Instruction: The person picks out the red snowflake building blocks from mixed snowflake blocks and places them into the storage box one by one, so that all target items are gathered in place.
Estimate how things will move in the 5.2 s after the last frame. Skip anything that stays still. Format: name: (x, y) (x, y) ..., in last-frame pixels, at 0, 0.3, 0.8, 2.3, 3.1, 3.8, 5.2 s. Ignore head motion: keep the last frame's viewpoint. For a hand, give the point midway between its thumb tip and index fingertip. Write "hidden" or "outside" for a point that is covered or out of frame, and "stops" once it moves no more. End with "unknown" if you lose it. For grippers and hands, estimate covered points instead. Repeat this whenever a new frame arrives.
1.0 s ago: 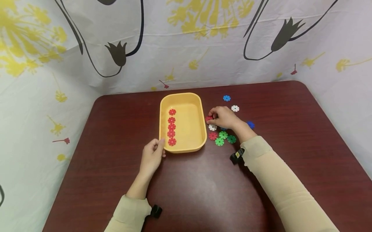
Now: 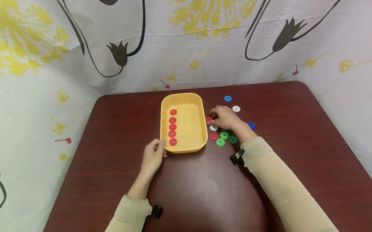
red snowflake block: (209, 119) (209, 119) (210, 119) (212, 110) (203, 103) (193, 103) (182, 104)
right hand: (211, 119) (212, 120) (213, 119) (213, 110) (204, 103) (194, 104) (182, 107)

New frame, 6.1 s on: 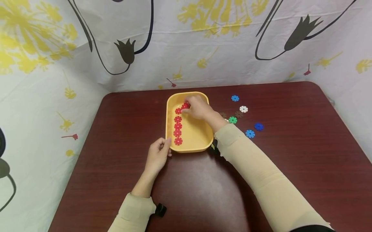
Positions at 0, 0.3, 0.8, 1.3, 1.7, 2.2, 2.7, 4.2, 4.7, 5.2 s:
right hand: (186, 108) (185, 107) (188, 111) (186, 102) (194, 98) (202, 99) (211, 101) (223, 121) (223, 134) (222, 138)

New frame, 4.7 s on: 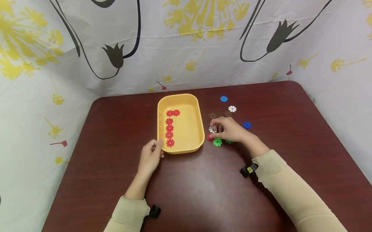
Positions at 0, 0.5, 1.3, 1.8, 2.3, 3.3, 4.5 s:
red snowflake block: (210, 137) (210, 136) (210, 135) (211, 134) (211, 121) (205, 112) (190, 107)
right hand: (213, 133) (213, 137) (213, 137) (212, 137) (213, 123) (207, 113) (192, 108)

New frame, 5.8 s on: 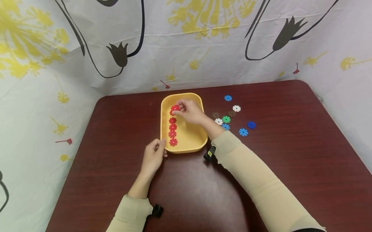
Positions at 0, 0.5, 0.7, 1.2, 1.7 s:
red snowflake block: (176, 109) (176, 111) (177, 112) (180, 116) (180, 120)
right hand: (177, 110) (178, 112) (179, 113) (182, 118) (179, 113)

